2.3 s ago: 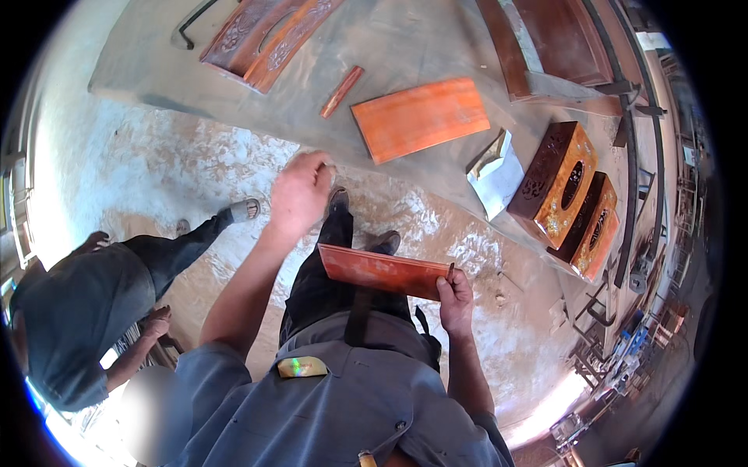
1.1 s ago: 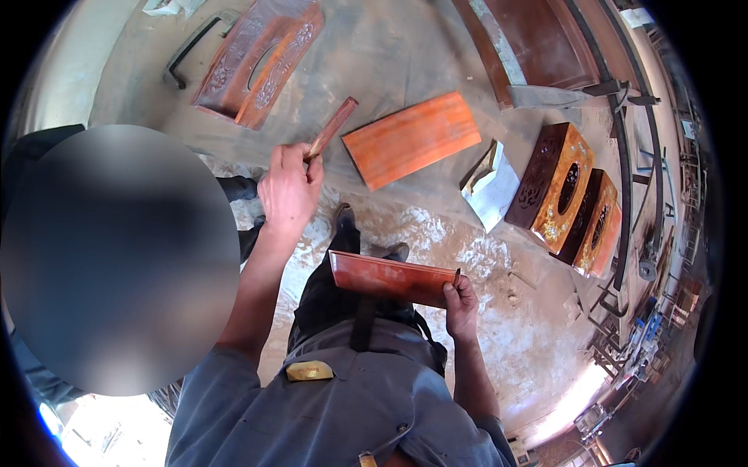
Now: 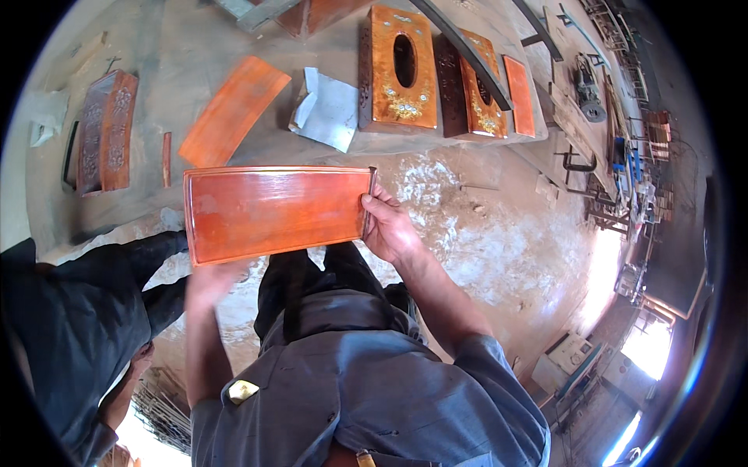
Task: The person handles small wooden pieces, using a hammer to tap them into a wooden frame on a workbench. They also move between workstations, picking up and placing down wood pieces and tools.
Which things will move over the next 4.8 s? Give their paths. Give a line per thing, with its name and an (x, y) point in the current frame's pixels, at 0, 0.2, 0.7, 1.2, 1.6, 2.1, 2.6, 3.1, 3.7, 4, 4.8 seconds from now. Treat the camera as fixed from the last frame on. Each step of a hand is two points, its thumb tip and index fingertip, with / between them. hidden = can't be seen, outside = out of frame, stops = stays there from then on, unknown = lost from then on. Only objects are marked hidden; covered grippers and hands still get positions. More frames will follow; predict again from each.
glossy red-brown wooden panel with dark end strip: (280, 212) (252, 223) (218, 225) (226, 247) (234, 252) (259, 265) (294, 294) (262, 253) (241, 233) (246, 232) (289, 260)
left hand: (247, 254)/(241, 237) (279, 247)/(279, 237) (239, 238)/(239, 223) (267, 259)/(262, 248) (272, 263)/(265, 249) (283, 277)/(278, 259) (294, 283)/(297, 257) (284, 266)/(280, 248) (257, 254)/(259, 241) (262, 253)/(264, 240) (284, 266)/(279, 237)
right hand: (366, 196)/(360, 182) (341, 192)/(328, 183) (321, 209)/(303, 205) (312, 230)/(294, 216) (311, 232)/(292, 218) (319, 200)/(307, 195) (327, 197)/(317, 186) (327, 200)/(319, 192) (320, 205)/(316, 208) (324, 209)/(320, 209) (311, 265)/(310, 256)

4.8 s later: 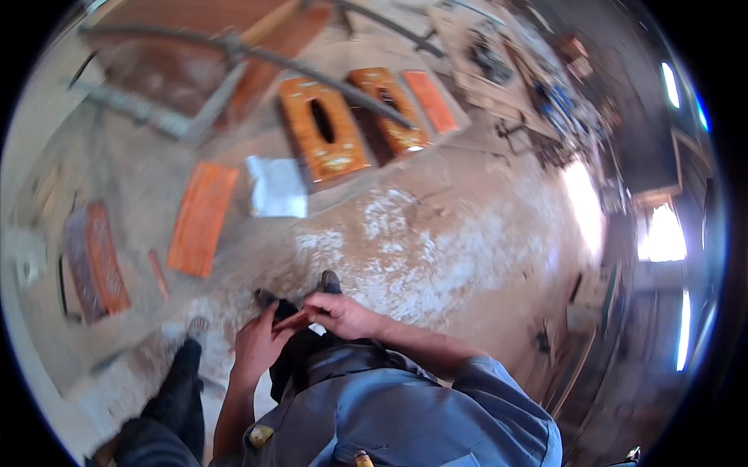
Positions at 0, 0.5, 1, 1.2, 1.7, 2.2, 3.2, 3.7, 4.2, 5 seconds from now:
glossy red-brown wooden panel with dark end strip: (292, 321) (353, 314) (472, 285) (497, 263) (555, 246) (577, 227) (604, 211) (609, 206) (611, 191) (605, 166)
left hand: (289, 328)/(277, 306) (341, 329)/(330, 326) (469, 292)/(462, 285) (497, 267)/(491, 262) (555, 245)/(552, 243) (578, 226)/(575, 224) (605, 210)/(602, 210) (610, 205)/(608, 204) (612, 192)/(610, 191) (606, 166)/(605, 166)
right hand: (311, 319)/(308, 312) (382, 314)/(381, 298) (487, 301)/(480, 301) (501, 312)/(494, 318) (488, 329)/(477, 332) (550, 279)/(547, 277) (592, 253)/(590, 253) (594, 245)/(593, 245) (602, 226)/(601, 226) (604, 174)/(602, 175)

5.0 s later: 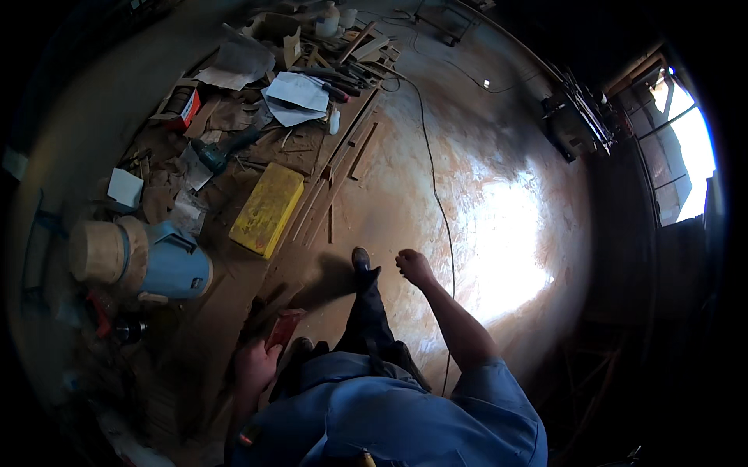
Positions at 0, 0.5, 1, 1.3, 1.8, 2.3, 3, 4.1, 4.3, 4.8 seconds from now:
glossy red-brown wooden panel with dark end strip: (282, 333) (320, 331) (326, 329) (331, 389) (339, 325) (392, 141) (369, 106) (387, 157) (448, 271) (469, 394)
wooden-handled chisel: hidden (346, 88) (348, 92) (350, 95) (352, 101) (355, 109) hidden (392, 83) (413, 264) (412, 426)
left hand: (278, 347)/(268, 351) (324, 326)/(313, 341) (338, 339)/(335, 346) (333, 387)/(327, 386) (341, 331)/(336, 330) (394, 152)/(385, 144) (353, 97)/(352, 98) (407, 170)/(399, 177) (462, 282)/(454, 290) (441, 396)/(434, 398)
right hand: (397, 257)/(399, 254) (354, 101)/(354, 95) (377, 110)/(369, 105) (386, 106)/(389, 106) (362, 108)/(362, 110) (363, 114)/(368, 117) (371, 129)/(365, 132) (419, 109)/(408, 104) (456, 260)/(435, 257) (436, 411)/(426, 397)

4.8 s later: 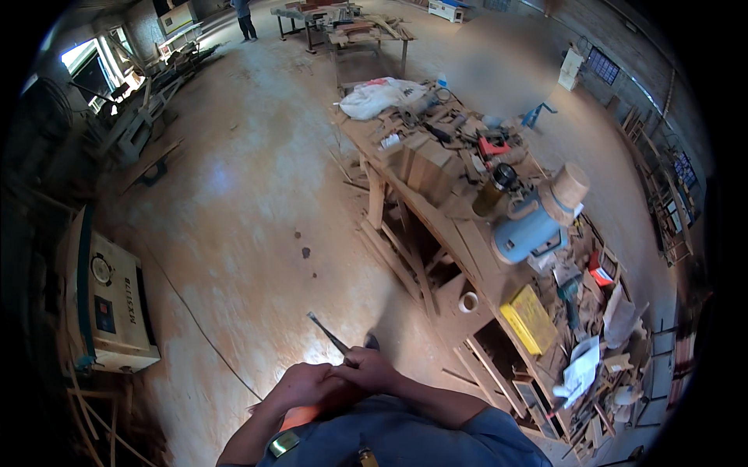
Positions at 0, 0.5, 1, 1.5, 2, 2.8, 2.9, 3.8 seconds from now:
glossy red-brown wooden panel with dark end strip: (318, 406) (277, 291) (232, 179) (240, 105) (245, 69) (252, 40) (251, 38) (259, 24)
wooden-handled chisel: (335, 341) (276, 231) (258, 138) (247, 86) (260, 56) (261, 33) (262, 30) (264, 19)
left hand: (341, 383)/(335, 375) (281, 260)/(281, 265) (254, 151)/(257, 157) (246, 91)/(246, 95) (255, 57)/(256, 60) (259, 33)/(257, 35) (258, 30)/(257, 32) (260, 20)/(259, 21)
right hand: (333, 370)/(348, 370) (275, 253)/(288, 258) (253, 144)/(259, 153) (245, 87)/(250, 92) (256, 58)/(259, 60) (259, 34)/(261, 36) (259, 31)/(261, 33) (262, 19)/(262, 21)

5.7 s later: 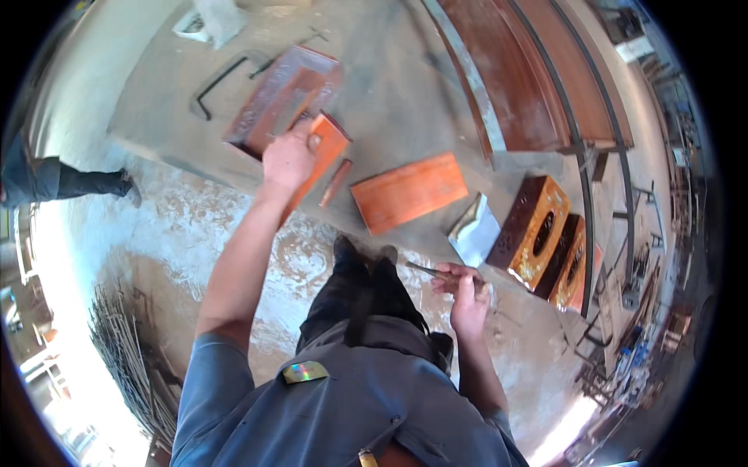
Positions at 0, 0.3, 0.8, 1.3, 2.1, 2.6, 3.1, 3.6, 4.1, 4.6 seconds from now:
glossy red-brown wooden panel with dark end strip: (313, 161) (309, 168) (304, 151) (303, 134) (303, 134) (303, 134) (303, 134) (303, 134) hidden hidden
flat orange wooden board: (409, 191) (409, 191) (409, 191) (406, 190) (273, 229) (120, 254) (80, 218) (72, 151) (91, 84) (96, 42)
wooden-handled chisel: (446, 276) (446, 273) (433, 250) (471, 197) (325, 236) (183, 139) (141, 108) (118, 104) hidden hidden
left hand: (314, 139)/(310, 128) (316, 128)/(315, 116) (333, 121)/(333, 94) (361, 217)/(359, 213) (229, 273)/(231, 269) (116, 297)/(119, 298) (73, 256)/(75, 257) (62, 180)/(65, 179) (77, 101)/(78, 101) (85, 56)/(87, 56)
right hand: (469, 274)/(452, 269) (470, 262)/(453, 265) (434, 222)/(430, 231) (456, 176)/(455, 179) (335, 192)/(341, 179) (158, 168)/(171, 171) (173, 105)/(182, 92) (126, 85)/(132, 76) (106, 62)/(108, 64) (106, 24)/(108, 24)

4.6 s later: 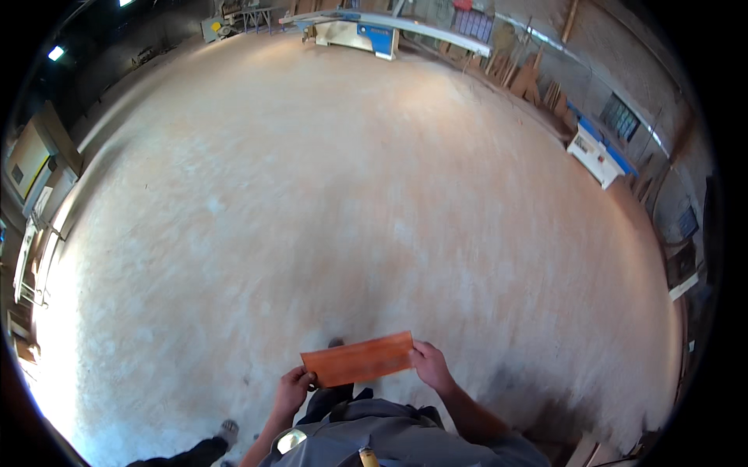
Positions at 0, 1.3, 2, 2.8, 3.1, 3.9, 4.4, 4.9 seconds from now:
flat orange wooden board: (358, 360) (359, 65) (345, 31) (337, 26) (338, 24) (321, 14) (313, 15) (311, 17)
left hand: (315, 375)/(320, 375) (340, 63)/(341, 65) (332, 29)/(332, 30) (327, 29)/(327, 30) (329, 28)/(329, 29) (321, 18)/(321, 19) stops
right hand: (414, 350)/(412, 342) (382, 74)/(381, 77) (363, 35)/(362, 37) (350, 27)/(350, 28) (349, 23)/(350, 24) (323, 12)/(322, 12) (307, 16)/(306, 16) (304, 18)/(303, 18)

